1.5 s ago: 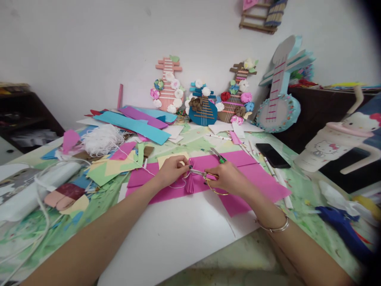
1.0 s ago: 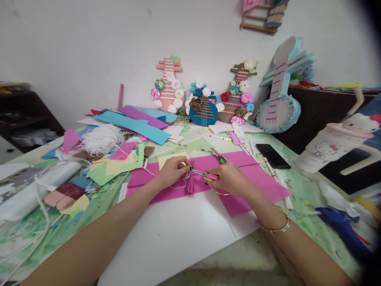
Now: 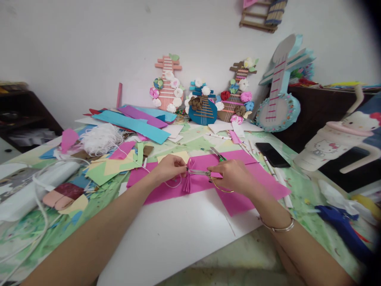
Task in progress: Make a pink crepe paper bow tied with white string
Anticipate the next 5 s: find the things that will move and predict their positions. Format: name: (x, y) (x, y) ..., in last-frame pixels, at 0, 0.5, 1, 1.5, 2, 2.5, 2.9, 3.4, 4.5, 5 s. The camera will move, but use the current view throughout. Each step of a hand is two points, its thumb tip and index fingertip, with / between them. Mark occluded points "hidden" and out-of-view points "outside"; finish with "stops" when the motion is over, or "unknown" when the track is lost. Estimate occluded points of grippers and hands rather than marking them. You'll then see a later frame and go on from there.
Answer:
gold-handled scissors: (209, 173) (207, 174) (211, 169) (214, 167) (221, 169) (221, 169) (221, 169) (221, 169) (216, 168) (213, 174)
white string: (172, 186) (171, 184) (168, 182) (149, 173) stops
left hand: (187, 171)/(186, 172) (192, 168)/(188, 174) (180, 162)/(178, 168) (191, 167)/(187, 172) (193, 168)/(189, 175) (193, 172)/(193, 174) (190, 173)/(192, 174) (191, 170)/(191, 172) stops
right hand: (215, 176)/(209, 173) (212, 177)/(207, 174) (215, 172)/(214, 172) (218, 167)/(218, 166) (195, 179)/(194, 178) (200, 173)/(198, 175) (198, 174)/(198, 176) (199, 173)/(198, 175) (220, 172)/(220, 174) (218, 177)/(224, 183)

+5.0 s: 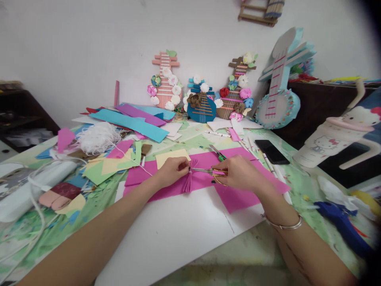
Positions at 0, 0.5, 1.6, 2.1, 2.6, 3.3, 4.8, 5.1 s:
pleated pink paper bow: (190, 174) (190, 174) (190, 174) (190, 172) (194, 167) (195, 168) stops
gold-handled scissors: (212, 172) (211, 172) (217, 162) (215, 158) (224, 161) stops
left hand: (189, 168)/(189, 171) (188, 170)/(190, 172) (182, 161)/(178, 164) (188, 174)/(189, 172) (195, 175)/(194, 172) (191, 176)/(193, 172) (195, 165)/(188, 159) (198, 167)/(194, 157)
right hand: (217, 175)/(223, 181) (218, 175)/(226, 182) (220, 165)/(222, 168) (218, 162)/(216, 164) (199, 169)/(194, 169) (199, 175)/(192, 169) (196, 177)/(195, 170) (200, 167)/(200, 159)

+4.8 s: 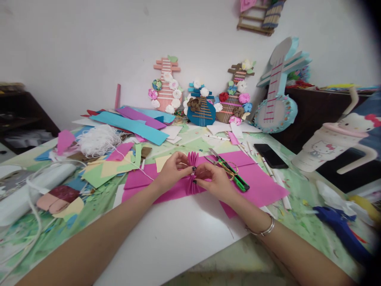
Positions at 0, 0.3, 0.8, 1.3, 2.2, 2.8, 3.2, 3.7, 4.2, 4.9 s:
pleated pink paper bow: (193, 172) (194, 174) (195, 180) (195, 173) (199, 170) (199, 170) (202, 172) (202, 174) (201, 174) (199, 173)
left hand: (195, 168)/(188, 163) (197, 171)/(194, 161) (201, 176)/(199, 164) (202, 179)/(204, 175) (200, 172)/(201, 181) (199, 173)/(199, 183) (201, 178)/(206, 181) (201, 179)/(194, 189) (199, 177)/(190, 185) (200, 180)/(202, 183)
right hand: (196, 181)/(195, 174) (199, 170)/(200, 162) (203, 171)/(206, 165) (201, 172)/(201, 171) (208, 166)/(215, 153) (213, 163)/(221, 150) (218, 161)/(224, 148) (219, 162)/(223, 149) (223, 160)/(227, 148) (221, 159)/(224, 149)

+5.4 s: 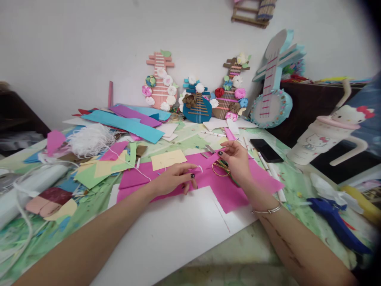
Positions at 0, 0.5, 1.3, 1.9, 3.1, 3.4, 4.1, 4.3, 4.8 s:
folded pink paper strip: (214, 154) (222, 143) (220, 149) stops
left hand: (196, 176)/(201, 174) (190, 173)/(194, 168) (190, 168)/(197, 165) (192, 169)/(192, 172) (189, 169)/(190, 172) (188, 171)/(188, 175) (187, 169)/(190, 172) (186, 168)/(189, 172) (189, 168)/(192, 169)
right hand: (219, 154)/(223, 146) (233, 149)/(236, 143) (194, 168)/(196, 166) (195, 173)/(195, 167) (192, 176)/(197, 169) (192, 174)/(197, 168) (196, 171)/(198, 165) stops

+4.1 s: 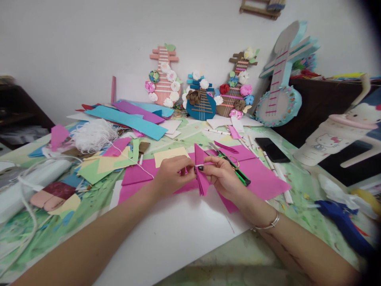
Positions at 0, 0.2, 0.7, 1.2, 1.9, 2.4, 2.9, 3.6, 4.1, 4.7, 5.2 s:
pleated pink paper bow: (200, 168) (199, 168) (200, 167) (200, 171) (199, 172) (198, 173) (198, 172) (198, 174) (197, 175) (192, 169) (194, 166)
right hand: (200, 170)/(203, 164) (200, 169)/(202, 163) (200, 167)/(204, 163) (201, 168)/(204, 170) (202, 170)/(198, 172) (203, 171)/(199, 173) (202, 168)/(196, 168) (204, 172)/(203, 176) (203, 173)/(203, 179) (199, 171)/(198, 172) (199, 167)/(200, 158)

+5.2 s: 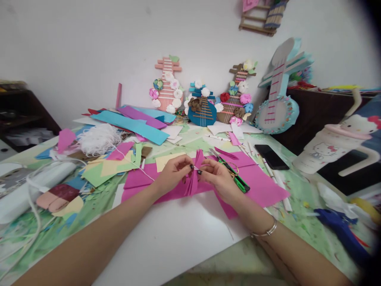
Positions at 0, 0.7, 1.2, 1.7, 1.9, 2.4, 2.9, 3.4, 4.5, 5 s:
pleated pink paper bow: (195, 172) (196, 169) (195, 172) (198, 177) stops
left hand: (192, 168)/(193, 169) (197, 168)/(188, 166) (193, 172)/(198, 164) (194, 180)/(194, 173) (193, 179)/(194, 173) (194, 179)/(193, 178) (197, 186)/(193, 177) (198, 187)/(198, 174) (192, 178)/(195, 181) (193, 179)/(196, 175)
right hand: (199, 173)/(200, 164) (201, 169)/(201, 164) (202, 172)/(199, 159) (202, 175)/(198, 170) (197, 176)/(195, 172) (195, 179)/(194, 175) (199, 185)/(195, 176) (202, 178)/(197, 167) (199, 181)/(196, 169) (203, 181)/(193, 169)

